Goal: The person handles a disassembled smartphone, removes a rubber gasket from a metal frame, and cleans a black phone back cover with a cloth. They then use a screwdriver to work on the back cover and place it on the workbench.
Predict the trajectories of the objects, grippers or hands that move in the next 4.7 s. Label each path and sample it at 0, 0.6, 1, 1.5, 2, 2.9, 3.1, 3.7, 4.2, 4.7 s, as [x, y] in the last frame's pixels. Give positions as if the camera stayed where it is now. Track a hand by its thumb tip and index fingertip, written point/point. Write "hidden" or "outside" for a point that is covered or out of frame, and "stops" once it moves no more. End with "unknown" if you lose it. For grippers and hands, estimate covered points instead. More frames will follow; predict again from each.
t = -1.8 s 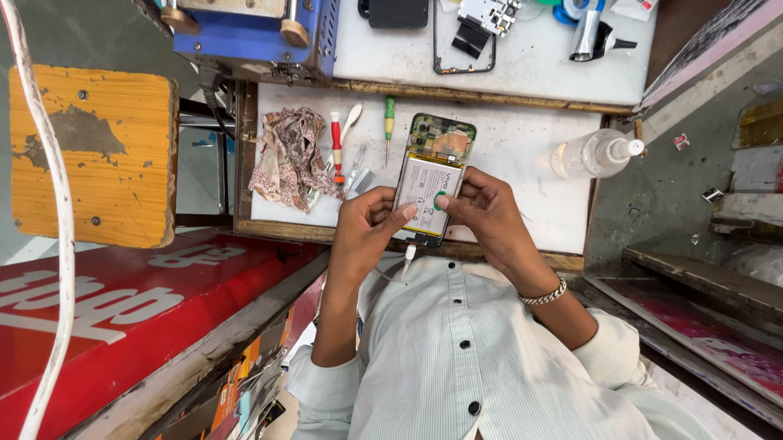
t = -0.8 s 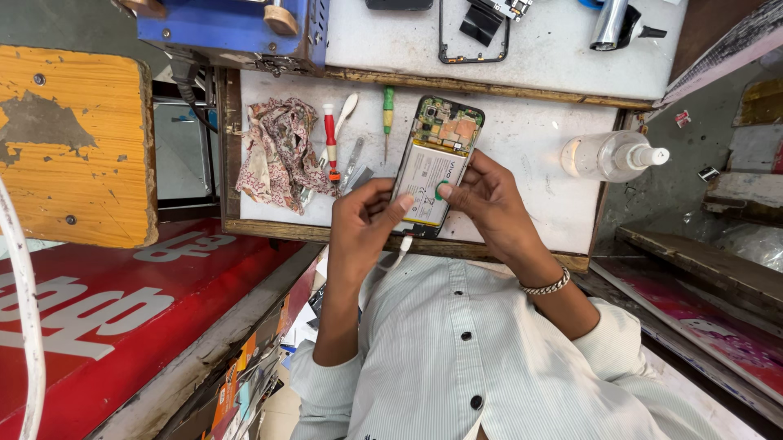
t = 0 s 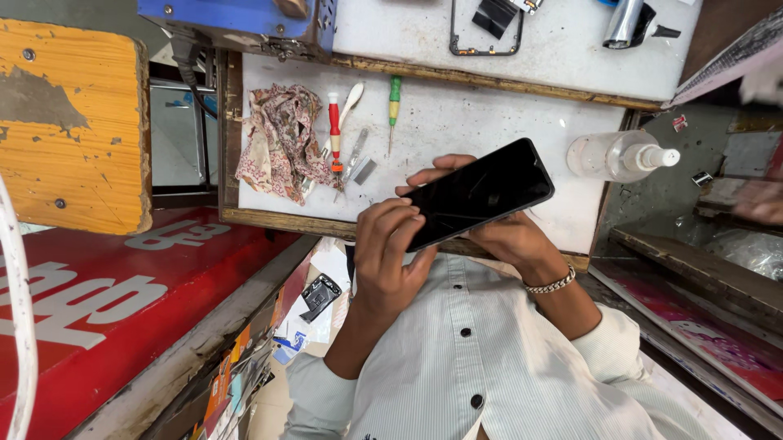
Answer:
disassembled smartphone with exposed battery: [477, 194] [468, 177] [464, 162] [449, 161] [436, 166] [433, 162] [456, 171] [469, 159] [467, 154] [459, 145]
left hand: [430, 236]/[420, 218] [434, 243]/[426, 219] [381, 207]/[391, 193] [338, 168]/[350, 175] [338, 169]/[347, 178] [342, 160]/[346, 170] [345, 165]/[349, 173] [345, 163]/[351, 168] stops
right hand: [465, 232]/[437, 159] [457, 223]/[441, 171] [474, 185]/[444, 157] [448, 177]/[440, 158] [436, 178]/[433, 158] [433, 165]/[425, 149] [466, 186]/[441, 158] [518, 138]/[419, 134] [510, 138]/[421, 120] [504, 125]/[428, 114]

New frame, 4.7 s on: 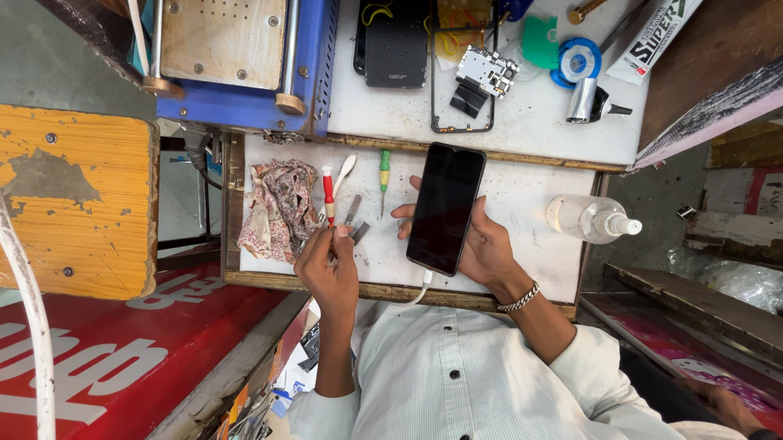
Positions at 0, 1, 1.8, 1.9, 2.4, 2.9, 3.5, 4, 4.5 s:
disassembled smartphone with exposed battery: [445, 209] [445, 222] [402, 215] [405, 218] [400, 219] [398, 213] [398, 220] [404, 234] [411, 236]
left hand: [341, 227]/[348, 230] [343, 227]/[349, 231] [386, 261]/[379, 240] [387, 263]/[380, 242] [385, 258]/[373, 224] [399, 232]/[397, 207] [390, 245]/[388, 222] [386, 261]/[384, 230] [387, 272]/[382, 242]
right hand: [484, 193]/[415, 180] [464, 234]/[431, 211] [428, 221]/[412, 200] [428, 215]/[411, 204] [425, 204]/[417, 213] [420, 197]/[404, 198] [415, 199]/[407, 205] [416, 210]/[411, 212] [417, 215]/[416, 216]

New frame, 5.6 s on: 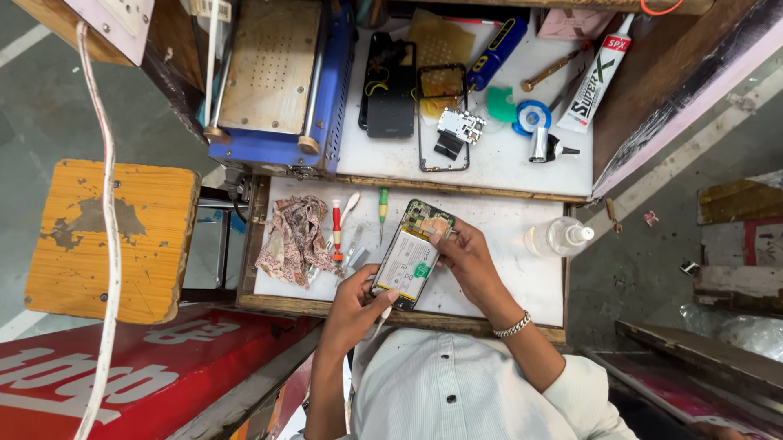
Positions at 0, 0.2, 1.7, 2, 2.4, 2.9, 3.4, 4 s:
disassembled smartphone with exposed battery: [412, 254] [416, 253] [422, 243] [429, 253] [450, 233] [445, 234] [390, 251] [282, 232]
left hand: [395, 295]/[394, 273] [401, 293]/[397, 272] [414, 288]/[408, 266] [428, 283]/[419, 260] [429, 286]/[428, 270] [423, 287]/[416, 268] [376, 289]/[363, 262] [300, 274]/[255, 225]
right hand: [434, 237]/[426, 228] [435, 235]/[431, 223] [433, 239]/[447, 213] [419, 257]/[427, 224] [465, 245]/[425, 214] [447, 260]/[428, 222] [399, 264]/[394, 235] [364, 259]/[361, 249]

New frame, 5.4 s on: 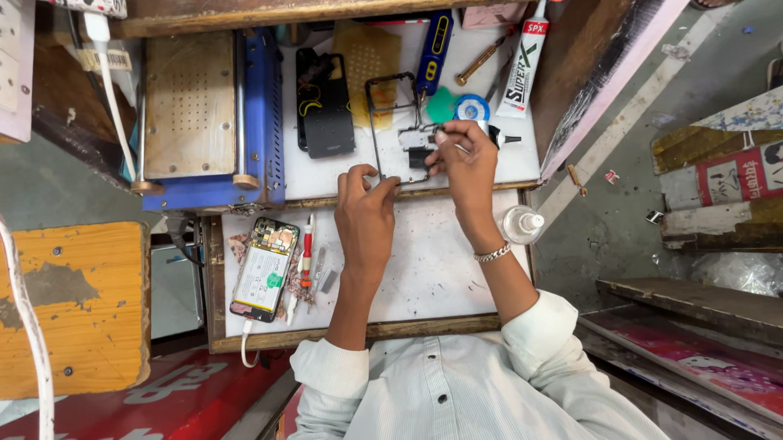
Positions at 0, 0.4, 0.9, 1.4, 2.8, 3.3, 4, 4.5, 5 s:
black hollow phone frame: [398, 127] [387, 128] [443, 163] [482, 213] [478, 229] [480, 222] [496, 213] [475, 245] [447, 285]
silver motherboard shield with black flap: [425, 142] [465, 118] [469, 111] stops
small grey metal blade: [329, 281] [329, 281] [329, 281] [329, 281] [329, 281] [329, 281] [329, 281] [327, 282] [363, 277]
left hand: [395, 193]/[398, 179] [379, 182]/[377, 169] [386, 224]/[393, 218] [440, 303]/[444, 285] [421, 312]/[414, 294] [463, 325]/[460, 325] [457, 334]/[454, 303] [334, 288]/[319, 277] [340, 280]/[335, 268]
right hand: [441, 134]/[443, 130] [467, 134]/[482, 106] [479, 166]/[460, 107] [546, 177]/[510, 116] [538, 167]/[479, 141] [573, 185]/[507, 146] [581, 179]/[520, 147] [516, 199]/[474, 179] [505, 224]/[430, 227]

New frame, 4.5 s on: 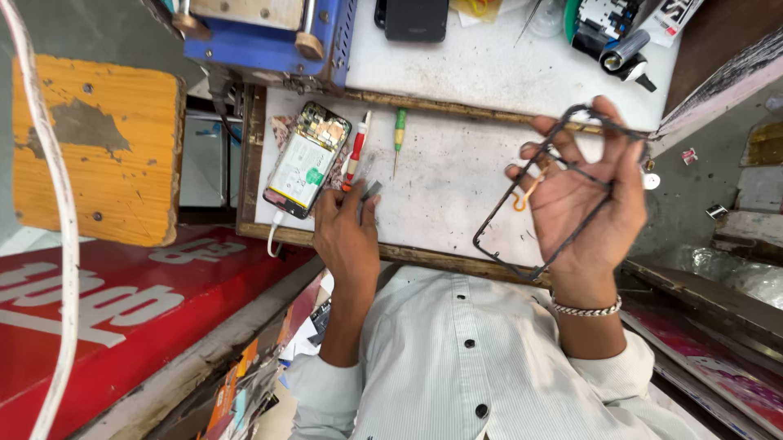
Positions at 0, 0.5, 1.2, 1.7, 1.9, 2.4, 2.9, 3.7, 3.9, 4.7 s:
black hollow phone frame: [559, 192] [521, 229] [488, 218] [496, 216] [495, 219] [494, 218] [494, 222] [558, 211] [556, 198] [506, 229]
small grey metal blade: [371, 192] [416, 195] [547, 205] hidden hidden hidden [523, 172] hidden hidden hidden
left hand: [376, 200]/[362, 185] [395, 193]/[394, 178] [516, 222]/[535, 201] [513, 211]/[526, 191] [490, 199]/[505, 181] [486, 170]/[484, 160] [514, 220]/[529, 208] [518, 294]/[557, 280] [514, 306]/[549, 297] [440, 211]/[436, 203]
right hand: [646, 147]/[594, 109] [626, 174]/[523, 156] [590, 194]/[507, 145] [591, 207]/[514, 136] [592, 208]/[515, 139] [586, 222]/[522, 134] [581, 193]/[510, 152] [703, 132]/[616, 120] [699, 119]/[613, 105] [684, 173]/[566, 131]

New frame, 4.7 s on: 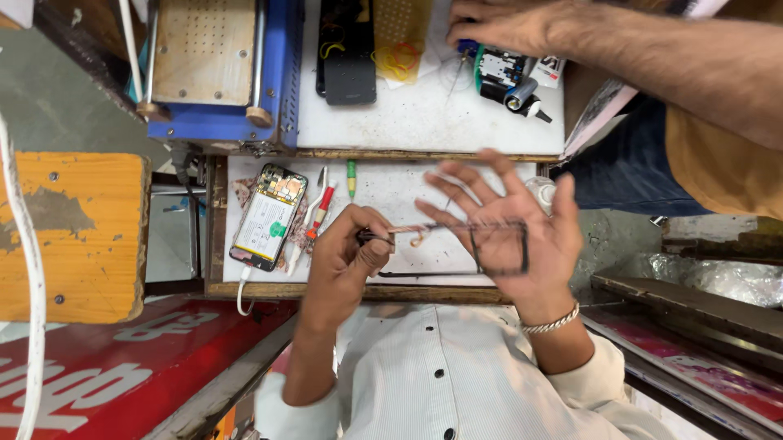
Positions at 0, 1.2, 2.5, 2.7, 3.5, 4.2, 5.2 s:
black hollow phone frame: [447, 248] [447, 260] [457, 237] [449, 247] [444, 252] [442, 255] [440, 238]
small grey metal blade: hidden hidden hidden [468, 203] [473, 201] [482, 216] [437, 181]
left hand: [387, 240]/[384, 234] [426, 230]/[435, 207] [459, 265]/[457, 253] [455, 220]/[451, 205] [467, 216]/[462, 198] [472, 233]/[472, 220] [434, 197]/[430, 182]
right hand: [564, 178]/[475, 159] [466, 197]/[409, 183] [506, 185]/[467, 153] [502, 214]/[465, 167] [491, 230]/[463, 180] [497, 231]/[461, 181] [493, 241]/[479, 183]

